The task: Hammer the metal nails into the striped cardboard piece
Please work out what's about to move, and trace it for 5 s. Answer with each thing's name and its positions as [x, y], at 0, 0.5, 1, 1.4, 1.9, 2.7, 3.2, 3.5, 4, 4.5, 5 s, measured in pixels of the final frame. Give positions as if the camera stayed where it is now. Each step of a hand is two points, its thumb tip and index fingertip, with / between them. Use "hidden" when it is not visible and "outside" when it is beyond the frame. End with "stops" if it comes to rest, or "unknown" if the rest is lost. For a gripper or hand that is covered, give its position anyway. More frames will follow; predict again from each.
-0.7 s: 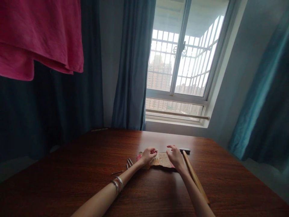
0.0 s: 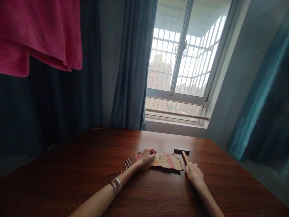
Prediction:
wooden-handled hammer: [191, 172] [178, 166] [173, 169] stops
right hand: [189, 166]/[189, 168] [172, 162]/[169, 160] [169, 162]/[166, 164] [169, 162]/[166, 163] [168, 163]/[166, 165] [169, 160]/[167, 166] [169, 159]/[169, 168] stops

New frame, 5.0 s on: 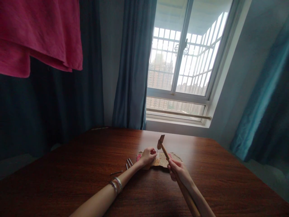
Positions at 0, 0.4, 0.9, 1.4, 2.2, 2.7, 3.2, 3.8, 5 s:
wooden-handled hammer: [173, 169] [173, 169] [173, 170] [173, 170] [172, 169] [172, 170] [189, 166] [195, 171] [196, 173]
left hand: [157, 154]/[156, 155] [157, 154]/[156, 155] [157, 154]/[156, 155] [157, 154]/[156, 155] [157, 154]/[156, 155] [157, 154]/[156, 154] [156, 155]/[156, 155] [154, 156]/[158, 152] [157, 160]/[157, 148]
right hand: [170, 159]/[170, 167] [169, 160]/[170, 168] [169, 161]/[170, 168] [169, 161]/[169, 168] [169, 161]/[169, 168] [168, 160]/[169, 168] [185, 160]/[183, 160] [192, 165]/[190, 163] [189, 165]/[191, 163]

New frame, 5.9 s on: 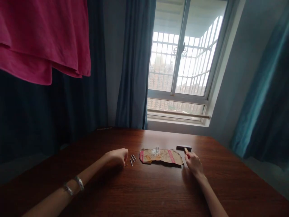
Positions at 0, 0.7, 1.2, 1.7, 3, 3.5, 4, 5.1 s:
metal nail: [126, 165] [140, 151] [160, 163] [162, 159] [160, 151] stops
left hand: [122, 164]/[124, 164] [138, 154]/[138, 155] [157, 166]/[157, 168] [156, 158]/[157, 152] [156, 157]/[154, 147] [160, 149]/[160, 146] [160, 149]/[160, 149] [159, 149]/[160, 149]
right hand: [187, 156]/[186, 157] [177, 155]/[175, 156] [161, 162]/[161, 169] [164, 157]/[162, 158] [161, 150]/[160, 151] [160, 151]/[159, 152] [161, 151]/[159, 152] [189, 157]/[191, 159]

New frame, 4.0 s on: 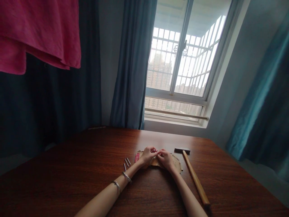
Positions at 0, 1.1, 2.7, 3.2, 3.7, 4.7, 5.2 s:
wooden-handled hammer: [192, 172] [192, 171] [176, 166] stops
right hand: [158, 155]/[156, 156] [189, 162]/[191, 164] [169, 160]/[167, 159] [169, 160]/[167, 159] [169, 160]/[167, 159] [169, 160]/[167, 159] [169, 160]/[168, 161]

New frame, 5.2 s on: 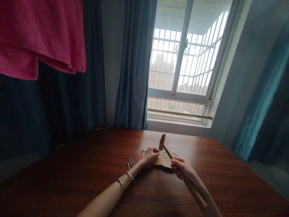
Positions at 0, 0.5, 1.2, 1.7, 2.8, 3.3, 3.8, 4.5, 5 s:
wooden-handled hammer: [178, 166] [180, 165] [192, 169] [193, 170] [194, 173] stops
metal nail: [128, 166] [128, 166] [128, 166] [128, 166] [128, 166] [128, 166] [127, 168] [151, 163] [160, 167]
left hand: [159, 153]/[160, 153] [159, 153]/[160, 153] [159, 154]/[160, 153] [159, 153]/[160, 153] [158, 143]/[158, 139] [134, 161]/[129, 163] [125, 169]/[125, 170] [152, 163]/[150, 165] [161, 167]/[160, 169]
right hand: [171, 160]/[170, 160] [173, 160]/[172, 160] [190, 165]/[188, 160] [190, 166]/[189, 162] [190, 167]/[190, 164] [190, 159]/[189, 155] [186, 160]/[184, 157] [167, 164]/[165, 164] [160, 168]/[159, 167]

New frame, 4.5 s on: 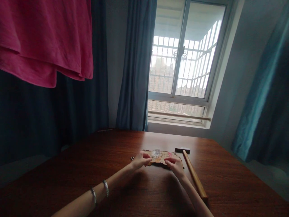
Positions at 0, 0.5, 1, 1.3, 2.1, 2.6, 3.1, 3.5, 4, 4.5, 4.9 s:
wooden-handled hammer: [192, 170] [192, 170] [192, 170] [192, 170] [192, 170] [192, 170] [192, 170] [192, 170] [192, 170] [191, 169] [186, 160]
metal nail: [152, 159] [159, 162] [159, 164] [165, 154] [161, 153] stops
left hand: [152, 159]/[151, 162] [160, 163]/[160, 166] [159, 163]/[158, 167] [156, 159]/[157, 167] [158, 163]/[157, 168] [157, 152]/[157, 146] [160, 153]/[160, 151] stops
right hand: [165, 161]/[164, 161] [160, 163]/[158, 163] [159, 164]/[160, 166] [165, 154]/[165, 154] [162, 151]/[160, 150] [162, 153]/[160, 153] [162, 153]/[160, 153] [162, 153]/[160, 154] [174, 150]/[172, 148] [188, 162]/[189, 164] [181, 152]/[181, 155]

